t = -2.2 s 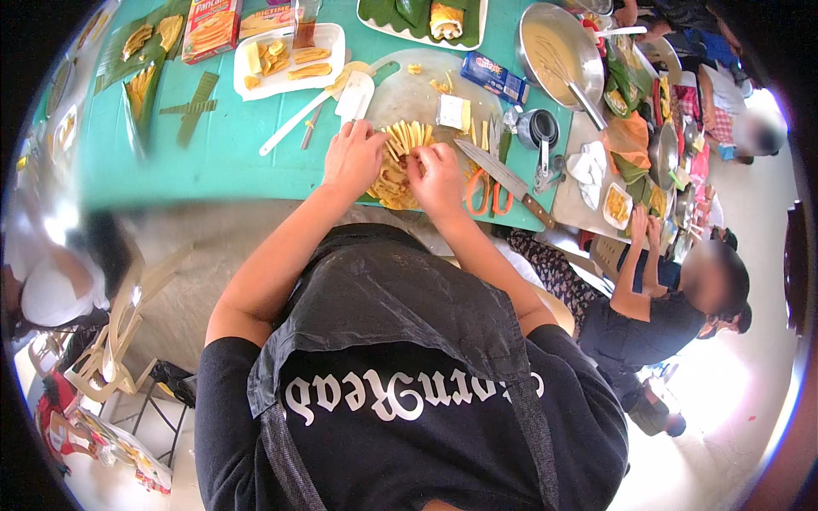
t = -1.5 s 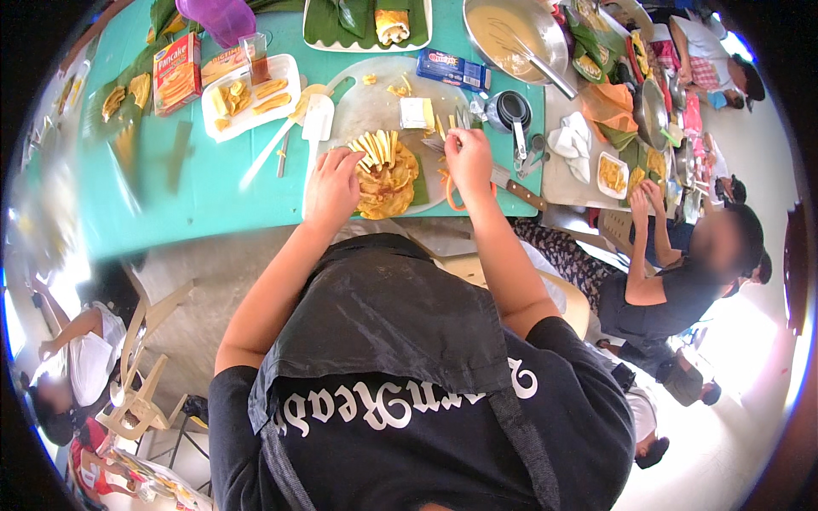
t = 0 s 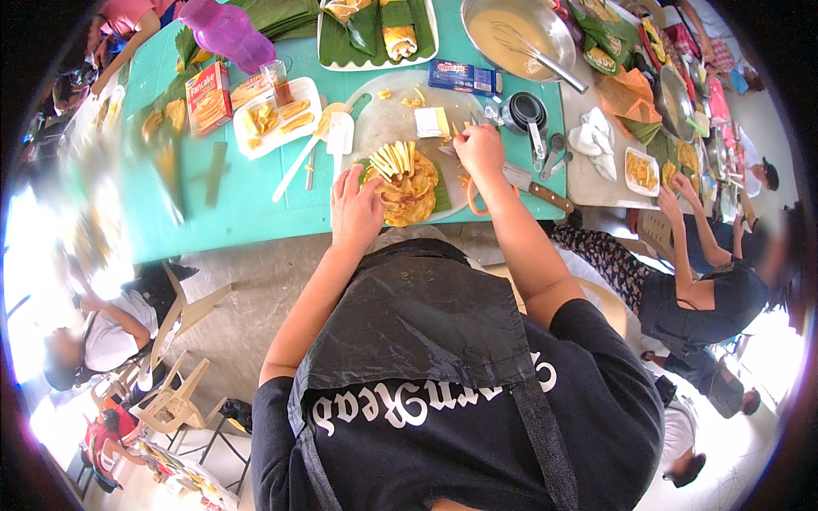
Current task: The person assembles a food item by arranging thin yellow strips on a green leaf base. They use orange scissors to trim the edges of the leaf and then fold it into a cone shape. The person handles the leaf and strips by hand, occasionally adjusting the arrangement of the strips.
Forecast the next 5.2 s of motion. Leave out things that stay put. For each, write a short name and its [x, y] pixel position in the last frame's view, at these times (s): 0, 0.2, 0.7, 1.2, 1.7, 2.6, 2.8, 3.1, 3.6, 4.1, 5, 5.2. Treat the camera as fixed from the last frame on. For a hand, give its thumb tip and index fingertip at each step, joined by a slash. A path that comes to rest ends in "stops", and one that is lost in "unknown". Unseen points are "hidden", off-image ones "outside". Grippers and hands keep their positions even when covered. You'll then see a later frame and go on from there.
golden pancake: [406, 190] [406, 190] [406, 190] [406, 190] [405, 191] [410, 177] [400, 178] [398, 176] stops
thin yellow cheese strip: [467, 125] [466, 127] [412, 154] [413, 155] [413, 156] [413, 156] hidden hidden hidden hidden hidden hidden
right hand: [459, 138]/[464, 138] [461, 138]/[466, 139] [411, 160]/[414, 162] [411, 163]/[418, 166] [420, 170]/[426, 171] [427, 195]/[427, 186] [424, 180]/[424, 172] [423, 173]/[423, 165] [423, 170]/[423, 162] [424, 170]/[428, 160] [422, 182]/[416, 168] [423, 181]/[418, 167]

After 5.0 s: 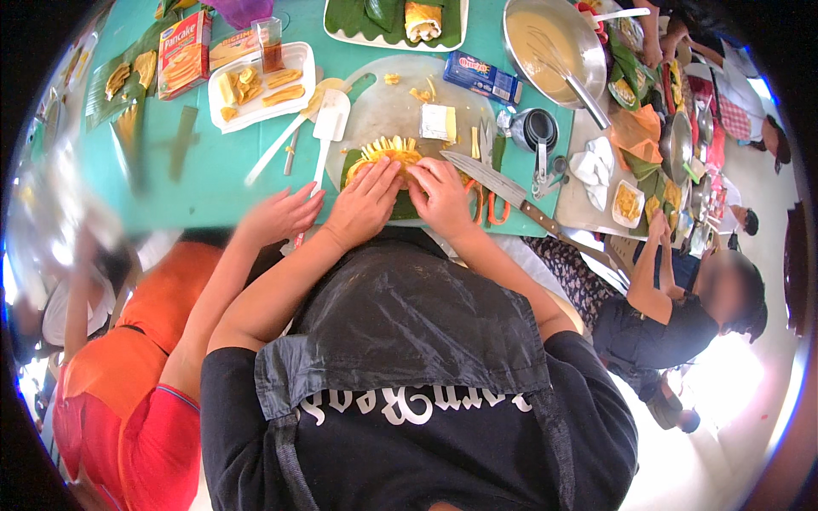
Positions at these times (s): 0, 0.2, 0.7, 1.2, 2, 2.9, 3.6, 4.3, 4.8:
golden pancake: [390, 167] [391, 167] [392, 169] [392, 169] [392, 169] [393, 158] [396, 160] [393, 154] [396, 143]
green banana leaf sheet: [401, 203] [401, 203] [401, 203] [401, 203] [388, 200] [389, 177] [390, 178] [385, 176] [386, 153]
left hand: [390, 200]/[400, 177] [390, 200]/[400, 178] [363, 208]/[378, 186] [354, 205]/[366, 182] [351, 218]/[355, 208] [352, 172]/[353, 164] [354, 167]/[356, 156] [349, 179]/[345, 165] [324, 192]/[320, 182]
right hand: [415, 184]/[412, 169] [416, 184]/[414, 168] [439, 182]/[438, 168] [435, 190]/[435, 183] [424, 221]/[422, 207] [424, 178]/[427, 168] [418, 179]/[429, 156] [413, 172]/[420, 138] [418, 152]/[425, 121]

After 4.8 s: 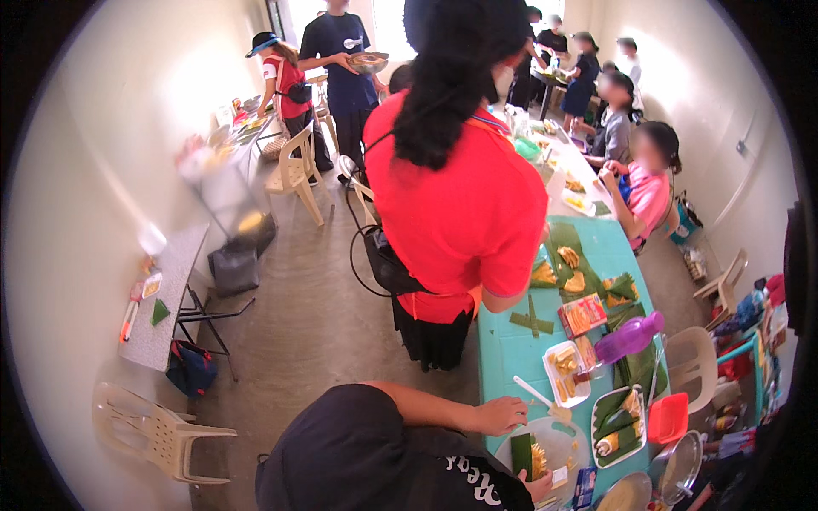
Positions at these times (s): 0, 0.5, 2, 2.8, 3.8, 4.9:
golden pancake: [538, 459] [538, 459] [526, 458] stops
green banana leaf sheet: [521, 456] [518, 456] [506, 453] [500, 454] [500, 461] [501, 452]
left hand: [513, 428]/[522, 424] [486, 409]/[494, 407] [508, 465]/[494, 469] [500, 467]/[497, 469] [497, 463]/[497, 461] [497, 461]/[496, 459]
right hand: [526, 474]/[548, 470] [517, 469]/[542, 464] [501, 482]/[511, 478] [491, 487]/[500, 485] [527, 481]/[536, 477] [510, 468]/[545, 465]

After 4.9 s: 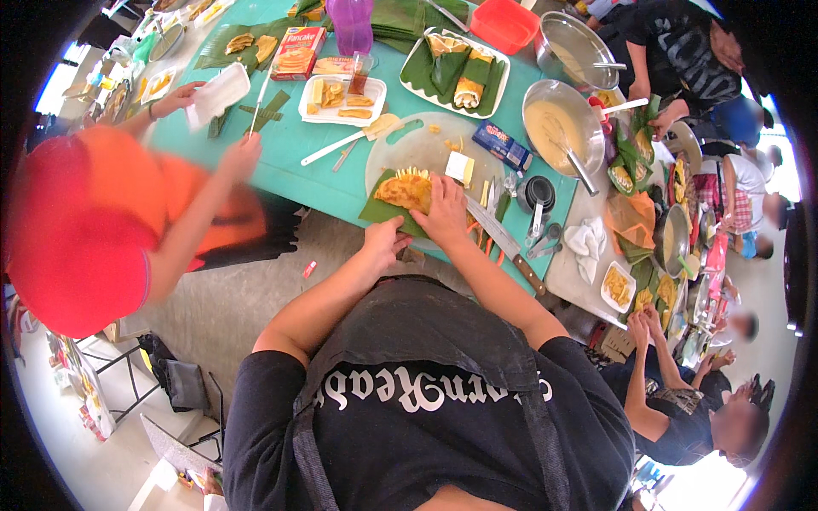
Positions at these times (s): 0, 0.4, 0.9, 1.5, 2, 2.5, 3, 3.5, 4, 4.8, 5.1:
green banana leaf sheet: [389, 212] [386, 212] [386, 212] [387, 213] [387, 214] [404, 214] [413, 203] [413, 198] [384, 187] [421, 207] [434, 213]
left hand: [401, 219]/[400, 217] [400, 220]/[398, 214] [399, 221]/[398, 216] [399, 222]/[397, 217] [399, 225]/[397, 219] [396, 212]/[397, 211] [402, 202]/[397, 195] [409, 225]/[417, 204] [410, 232]/[413, 208] [410, 235]/[415, 203] [410, 230]/[417, 200]
right hand: [415, 213]/[435, 174] [412, 211]/[426, 174] [412, 211]/[425, 174] [412, 210]/[425, 176] [412, 210]/[426, 176] [423, 233]/[432, 208] [438, 210]/[442, 205] [439, 206]/[446, 197] [483, 253]/[486, 251] [469, 255]/[490, 248] [467, 248]/[491, 245]

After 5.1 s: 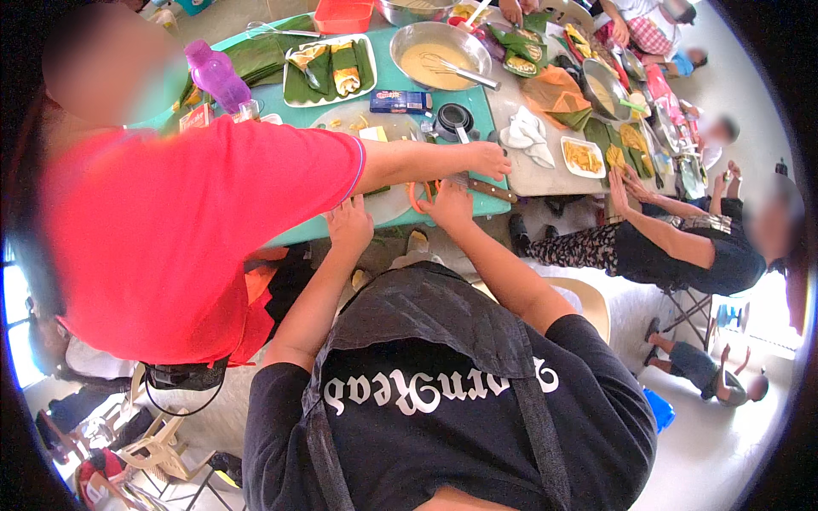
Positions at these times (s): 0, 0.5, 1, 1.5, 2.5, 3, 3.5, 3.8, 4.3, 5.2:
green banana leaf sheet: [376, 190] [369, 186] [340, 189] [336, 192] [334, 196] [333, 197] [337, 191] [347, 191] stops
orange-handled scissors: [421, 188] [421, 188] [421, 188] [421, 188] [421, 188] [421, 188] [421, 188] [421, 188] [427, 186] [461, 175]
wooden-handled kitchen knife: [467, 181] [467, 181] [467, 181] [467, 181] [467, 181] [467, 181] [467, 181] [467, 181] [467, 181] [460, 157]
left hand: [365, 216]/[355, 189] [367, 206]/[351, 186] [360, 207]/[349, 188] [348, 212]/[326, 216] [338, 201]/[338, 205] [338, 197]/[338, 202] [366, 212]/[351, 189] [371, 215]/[358, 189] [363, 215]/[360, 188] [364, 216]/[361, 187]
right hand: [424, 203]/[443, 188] [421, 205]/[440, 193] [377, 194]/[365, 185] [369, 199]/[353, 189] [366, 195]/[350, 189] [365, 194]/[353, 189] [367, 194]/[353, 190] [411, 167]/[403, 162] [435, 206]/[446, 196] [470, 184]/[469, 192]

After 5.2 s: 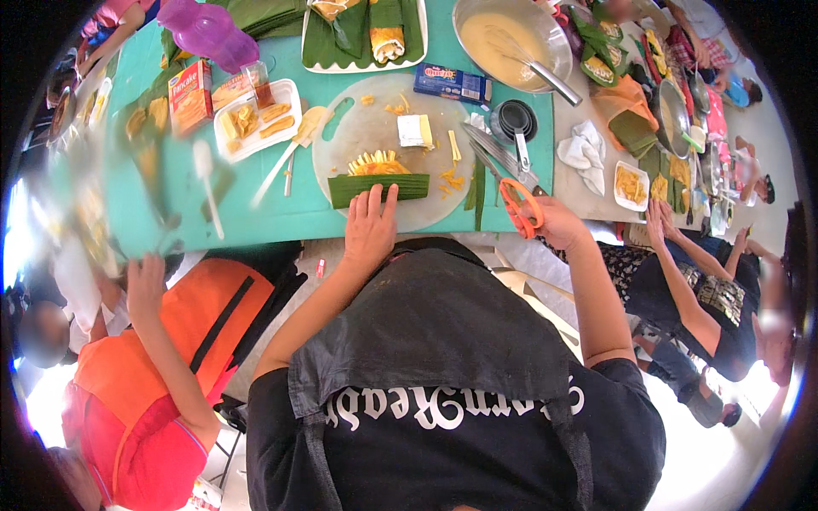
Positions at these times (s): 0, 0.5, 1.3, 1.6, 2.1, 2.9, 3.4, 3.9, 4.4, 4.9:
orange-handled scissors: [510, 194] [514, 195] [485, 168] [484, 175] [476, 176] [470, 181] [471, 184] [465, 181] [462, 181] [458, 182]
left hand: [390, 217]/[392, 186] [409, 214]/[388, 188] [430, 203]/[386, 190] stops
right hand: [518, 209]/[513, 213] [514, 228]/[524, 220] [509, 215]/[514, 182] [513, 224]/[517, 189] [510, 226]/[512, 188] [505, 228]/[507, 190] [499, 221]/[505, 195] [491, 221]/[500, 191] [486, 216]/[496, 190] [483, 216]/[491, 189]

